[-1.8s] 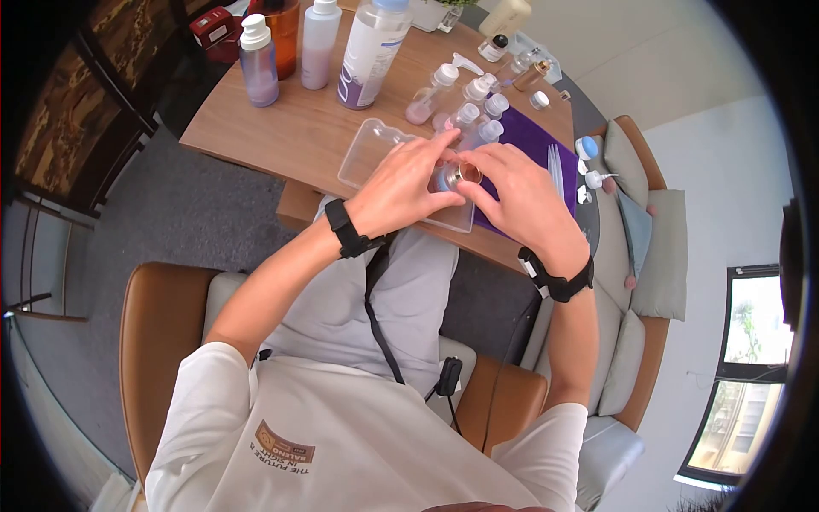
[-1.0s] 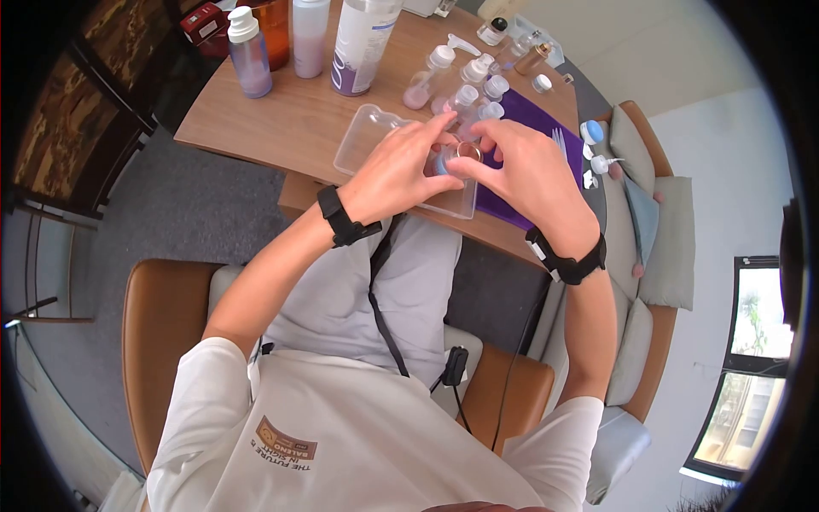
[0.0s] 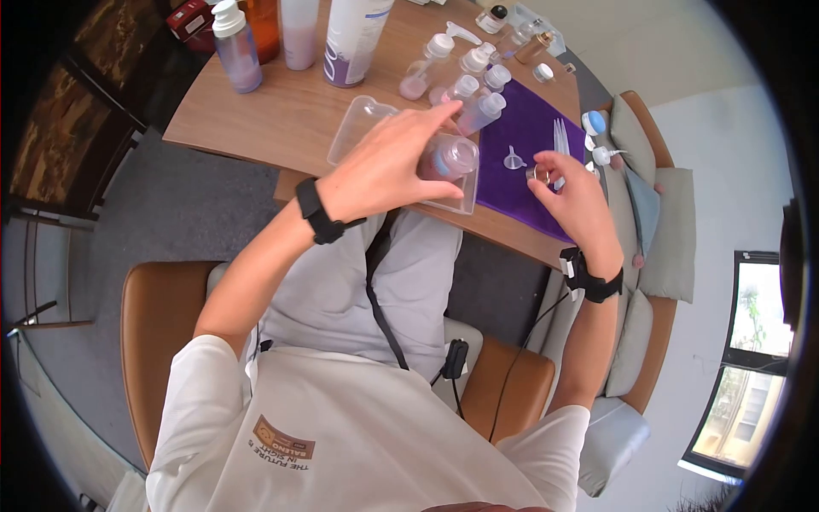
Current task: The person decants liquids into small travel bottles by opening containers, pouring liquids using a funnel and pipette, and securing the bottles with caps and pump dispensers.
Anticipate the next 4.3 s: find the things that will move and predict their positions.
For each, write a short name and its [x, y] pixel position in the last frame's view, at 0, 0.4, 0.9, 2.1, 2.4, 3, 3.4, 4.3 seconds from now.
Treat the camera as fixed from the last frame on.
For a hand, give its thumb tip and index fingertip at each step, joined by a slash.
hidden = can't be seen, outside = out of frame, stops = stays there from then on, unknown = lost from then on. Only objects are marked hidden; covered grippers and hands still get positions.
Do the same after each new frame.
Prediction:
gold jar lid: [541, 174] [539, 183] [537, 192] stops
small clear bottle with pink label: [454, 96] [454, 96] [454, 96] [454, 96] [454, 96] [443, 106] [430, 123] [425, 126]
small clear screw cap: [467, 84] [467, 84] [467, 84] [467, 84] [465, 84] [461, 83] [460, 107] [481, 113]
left hand: [452, 188]/[458, 108] [383, 184]/[383, 159] [369, 181]/[369, 172] [370, 173]/[375, 151] [361, 168]/[366, 146] [408, 130]/[406, 89] [422, 149]/[419, 118] [433, 146]/[431, 122]
right hand: [535, 182]/[539, 160] [508, 203]/[516, 186] [460, 210]/[465, 207] [503, 150]/[508, 145] [477, 87]/[495, 90] [463, 86]/[482, 90] [463, 128]/[463, 106] [488, 129]/[481, 106]

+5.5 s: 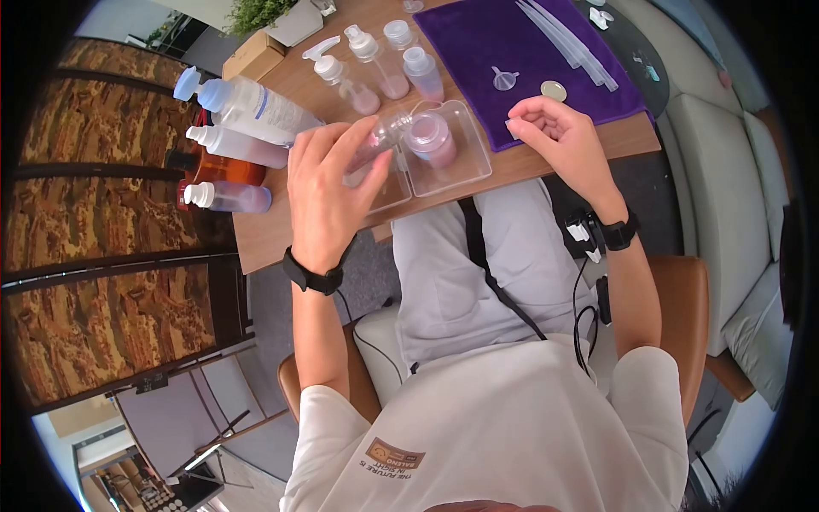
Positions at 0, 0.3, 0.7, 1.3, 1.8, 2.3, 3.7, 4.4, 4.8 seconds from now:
small clear bottle with pink label: [375, 141] [380, 133] [376, 132] [370, 130] [360, 127] [369, 120] [404, 185] [425, 202] [423, 202]
small clear screw cap: [513, 127] [516, 124] [517, 123] [517, 122] [518, 121] [520, 121] [471, 153] [488, 172] [480, 177]
left hand: [378, 155]/[371, 122] [373, 153]/[372, 116] [366, 150]/[371, 114] [368, 147]/[377, 114] [364, 146]/[382, 111] [360, 144]/[386, 108] [416, 201]/[401, 164] [429, 219]/[424, 179] [424, 220]/[418, 180]
right hand: [511, 123]/[513, 118] [514, 124]/[516, 118] [516, 122]/[518, 116] [515, 123]/[517, 117] [516, 123]/[517, 116] [518, 124]/[519, 116] [479, 169]/[468, 137] [488, 173]/[481, 155] [490, 188]/[479, 164]

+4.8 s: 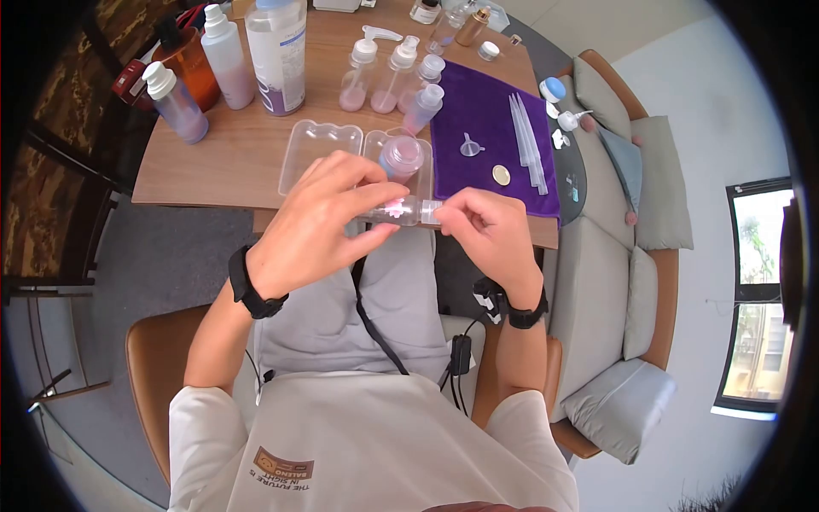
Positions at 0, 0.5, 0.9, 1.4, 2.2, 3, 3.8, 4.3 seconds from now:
gold jar lid: [500, 174] [500, 174] [500, 174] [500, 174] [500, 174] [453, 149] [409, 150] [413, 145]
small clear bottle with pink label: [392, 210] [388, 211] [390, 211] [514, 134] [514, 145] stops
small clear screw cap: [431, 212] [427, 213] [426, 212] [545, 158] hidden hidden hidden hidden
left hand: [380, 226]/[402, 190] [377, 230]/[396, 192] [376, 229]/[394, 193] [365, 209]/[371, 159] [385, 191]/[381, 129] [402, 182]/[394, 136] [400, 183]/[396, 137] [404, 176]/[392, 133]
right hand: [437, 225]/[439, 202] [425, 224]/[432, 207] [421, 227]/[431, 204] [538, 164]/[547, 156] [497, 187]/[506, 159] [452, 166]/[456, 135] [413, 162]/[396, 137] [436, 165]/[434, 124]

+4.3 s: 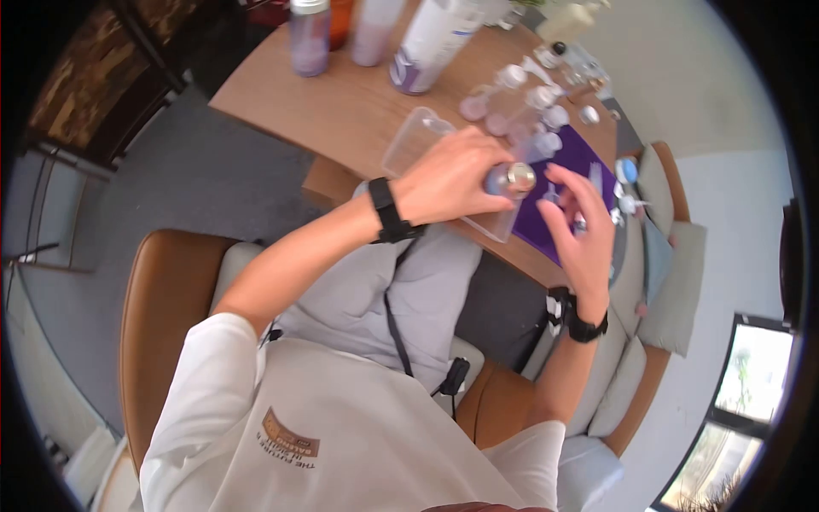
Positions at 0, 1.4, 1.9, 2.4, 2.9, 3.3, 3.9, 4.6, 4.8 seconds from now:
gold jar lid: [520, 178] [362, 48] [360, 47] stops
pink glass jar: [503, 182] [357, 72] [354, 70] stops
translucent blue-purple bottle: [310, 42] [310, 42] [310, 42] [310, 42] [310, 42] [316, 43] [421, 122] [518, 189] [516, 186]
white pump top with dip tube: [308, 4] [308, 4] [308, 4] [308, 4] [308, 4] outside [407, 44] [536, 162] [535, 162]
left hand: [506, 202]/[509, 160] [356, 78]/[375, 39] [354, 78]/[372, 33] [340, 92]/[307, 113] [309, 39]/[291, 17] [328, 37]/[308, 34] [412, 127]/[420, 86] [519, 209]/[526, 171] [515, 208]/[526, 166]
right hand: [540, 207]/[554, 171] [547, 240]/[543, 237] [547, 240]/[543, 237] [548, 238]/[542, 234] [546, 239]/[541, 236] [549, 238]/[546, 234] stops

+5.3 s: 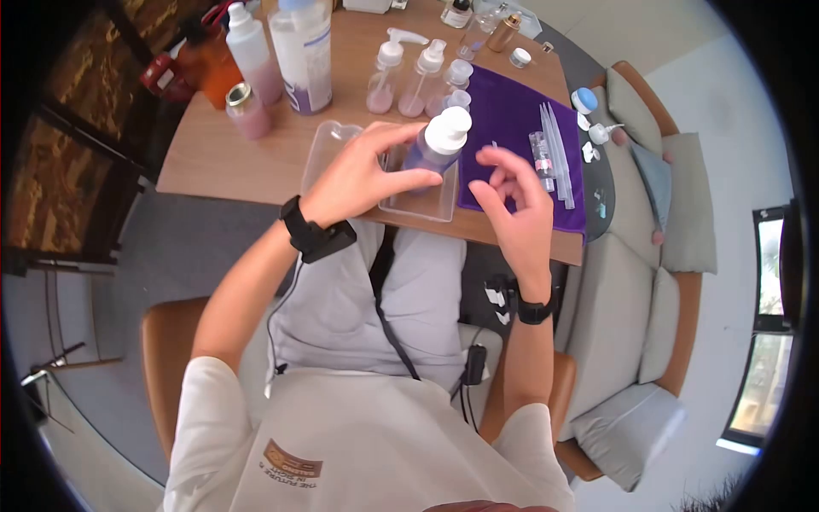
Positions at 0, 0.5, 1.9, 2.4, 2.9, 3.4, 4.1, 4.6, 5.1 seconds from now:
white pump top with dip tube: [449, 129] [446, 127] [439, 129] [482, 80] [625, 118] [534, 174] [524, 187] stops
frosted squeeze bottle: [452, 105] [452, 105] [452, 105] [452, 105] [452, 105] [452, 105] [452, 105] [470, 104] [367, 121]
frosted plastic cap: [459, 99] [459, 99] [459, 99] [459, 99] [459, 99] [459, 99] [459, 99] [488, 82] [391, 87]
left hand: [432, 182]/[427, 130] [427, 182]/[428, 126] [427, 189]/[420, 131] [428, 186]/[419, 132] [429, 183]/[420, 129] [429, 183]/[425, 125] [382, 175]/[382, 132] [360, 153]/[368, 117] [373, 154]/[358, 115]
right hand: [470, 188]/[484, 155] [427, 150]/[462, 82] [425, 139]/[456, 121] [482, 106]/[463, 60] [608, 123]/[609, 93] [517, 170]/[545, 170] [465, 112]/[487, 106] [483, 95]/[501, 88] [392, 116]/[428, 95]

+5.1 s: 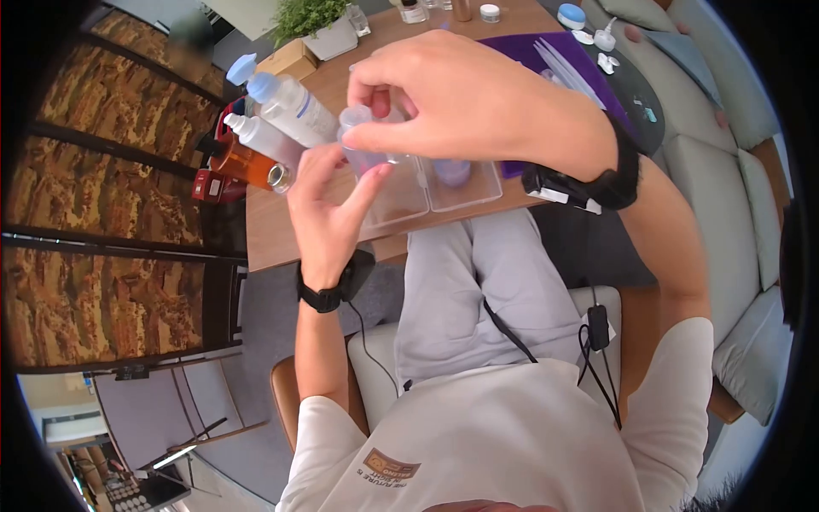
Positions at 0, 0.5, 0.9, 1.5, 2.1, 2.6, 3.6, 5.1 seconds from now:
frosted squeeze bottle: [366, 151] [410, 190] [402, 183] [410, 185] [389, 181] [386, 175] [372, 139] [379, 102]
frosted plastic cap: [356, 120] [399, 176] [395, 170] [498, 106] [522, 148] stops
small clear funnel: [516, 115] [516, 115] [516, 115] [516, 115] [516, 115] [500, 87] [439, 111] [435, 107]
left hand: [388, 173]/[360, 149] [423, 218]/[397, 187] [422, 219]/[400, 186] [420, 216]/[400, 186] [401, 208]/[377, 173] [398, 201]/[375, 167] [381, 166]/[359, 129] [370, 122]/[387, 79]
right hand: [361, 144]/[386, 109] [404, 194]/[385, 167] [379, 195]/[381, 155] [490, 131]/[490, 103] [534, 116]/[533, 102] [518, 92]/[519, 99] [447, 101]/[477, 126] [460, 110]/[471, 133]

